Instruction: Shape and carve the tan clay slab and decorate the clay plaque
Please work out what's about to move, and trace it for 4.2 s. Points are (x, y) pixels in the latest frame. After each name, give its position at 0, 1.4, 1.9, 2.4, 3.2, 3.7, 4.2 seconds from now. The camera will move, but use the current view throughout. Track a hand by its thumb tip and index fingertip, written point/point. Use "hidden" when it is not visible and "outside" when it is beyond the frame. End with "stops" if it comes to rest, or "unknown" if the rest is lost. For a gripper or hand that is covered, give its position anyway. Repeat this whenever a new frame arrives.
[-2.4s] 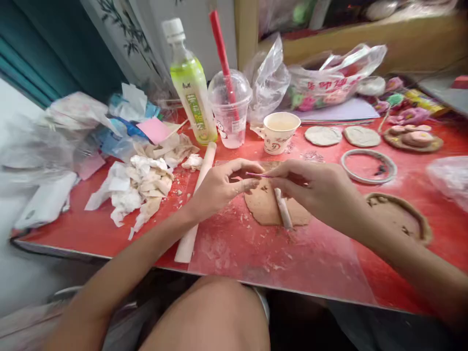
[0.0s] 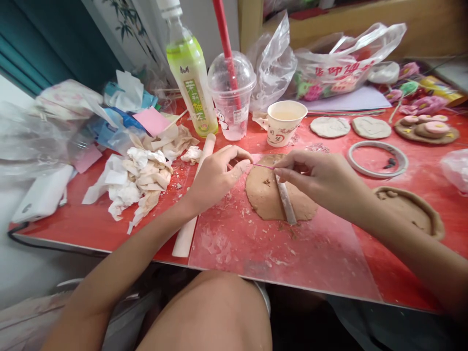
small tan clay piece: (249, 164) (257, 171) (262, 175) (262, 174) (264, 177) (261, 176) (261, 174)
left hand: (254, 164)/(255, 165) (259, 167)/(261, 172) (254, 158)/(264, 171) (263, 178)/(266, 172) (265, 179)/(267, 175) (263, 167)/(267, 175) (261, 169)/(266, 174)

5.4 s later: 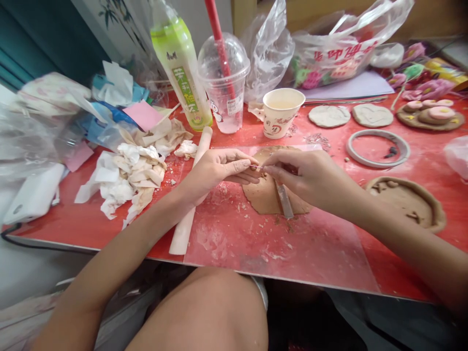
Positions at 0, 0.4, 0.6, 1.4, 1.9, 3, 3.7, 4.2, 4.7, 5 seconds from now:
thin pink carving stick: (259, 166) (260, 163) (261, 150) hidden hidden hidden hidden (261, 159) hidden hidden
left hand: (256, 162)/(261, 167) (258, 166)/(261, 165) (257, 163)/(261, 163) (256, 169)/(272, 158) (261, 175)/(263, 164) (264, 176)/(262, 169) (259, 173)/(259, 166) (256, 177)/(261, 165) stops
right hand: (267, 167)/(266, 175) (267, 165)/(265, 174) (274, 156)/(271, 163) (266, 162)/(258, 172) (262, 168)/(254, 177) (262, 166)/(252, 173) (266, 162)/(259, 178) (264, 165)/(264, 184) (264, 166)/(257, 177) (262, 167)/(260, 183)

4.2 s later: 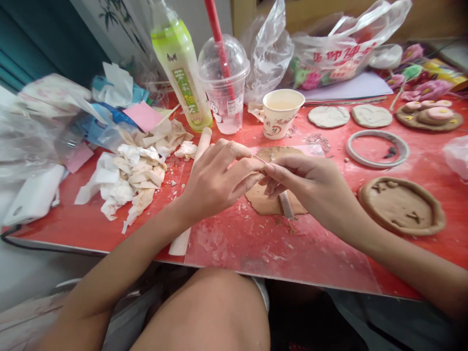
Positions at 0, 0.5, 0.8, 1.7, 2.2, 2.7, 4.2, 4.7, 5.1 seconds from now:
thin pink carving stick: (261, 160) hidden hidden hidden (276, 141) (259, 167) stops
small tan clay piece: (262, 173) (259, 173) (259, 174) (253, 171) (251, 168) (250, 164) stops
left hand: (256, 177)/(261, 166) (255, 178)/(260, 166) (256, 179)/(260, 166) (253, 175)/(258, 169) (255, 173)/(255, 166) (255, 171)/(258, 160) (253, 158)/(262, 158) stops
right hand: (264, 166)/(264, 185) (264, 167)/(258, 178) (263, 168)/(260, 184) (274, 167)/(290, 169) (279, 159)/(291, 173) (266, 176)/(294, 190) stops

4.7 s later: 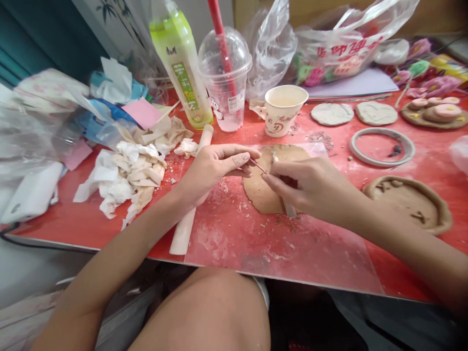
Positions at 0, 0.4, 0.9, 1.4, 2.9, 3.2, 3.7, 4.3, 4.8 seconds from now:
thin pink carving stick: (259, 167) (259, 167) (259, 167) (260, 170) (263, 156) (263, 155) (295, 181) hidden hidden
small tan clay piece: (249, 164) (249, 164) (250, 164) (251, 163) (257, 166) (257, 164) (255, 160) (262, 170) (266, 166)
left hand: (254, 155)/(261, 156) (254, 156)/(262, 156) (254, 157)/(263, 158) (252, 160)/(258, 155) (259, 170)/(265, 161) (258, 165)/(265, 159) (257, 159)/(262, 158) (258, 157)/(269, 154) (267, 174)/(271, 160)
right hand: (267, 177)/(294, 190) (268, 177)/(294, 190) (266, 179)/(291, 191) (266, 180)/(292, 192) (270, 168)/(297, 184) (271, 166)/(298, 182) (276, 158)/(284, 170) (263, 167)/(265, 184) (266, 162)/(269, 181)

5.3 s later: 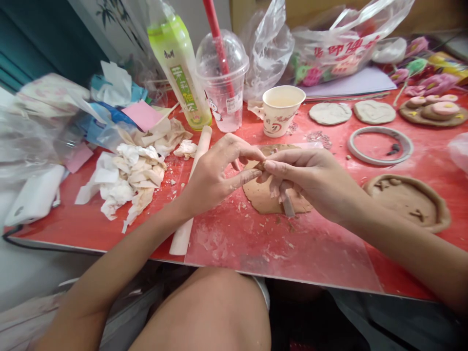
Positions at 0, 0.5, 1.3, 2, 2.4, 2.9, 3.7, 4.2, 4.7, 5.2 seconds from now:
left hand: (265, 172)/(265, 162) (267, 174)/(262, 166) (258, 168)/(260, 168) (257, 166)/(260, 162) (254, 164)/(262, 159) (257, 168)/(257, 166) (262, 175)/(258, 165) (256, 168)/(259, 165) (258, 172)/(259, 168) (255, 176)/(261, 166)
right hand: (263, 163)/(262, 178) (263, 164)/(264, 182) (264, 159)/(264, 182) (266, 157)/(264, 178) (265, 157)/(264, 176) (264, 159)/(264, 183) (259, 168)/(261, 190) (265, 154)/(267, 182) (262, 163)/(269, 187) (260, 165)/(271, 191)

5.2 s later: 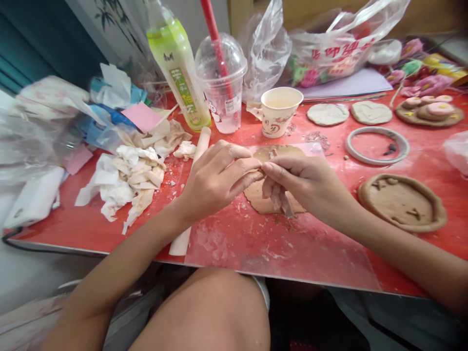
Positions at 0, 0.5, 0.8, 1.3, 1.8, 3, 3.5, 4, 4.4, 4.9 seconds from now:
left hand: (255, 177)/(260, 167) (252, 177)/(255, 167) (252, 175)/(254, 163) (250, 171)/(253, 163) (248, 171)/(253, 160) (254, 167)/(258, 163) stops
right hand: (259, 165)/(270, 192) (260, 164)/(268, 194) (267, 155)/(264, 188) (267, 149)/(262, 193) (259, 163)/(260, 182) (261, 163)/(264, 183) (259, 167)/(261, 185) (259, 167)/(264, 188) (258, 166)/(265, 188) (262, 162)/(261, 186)

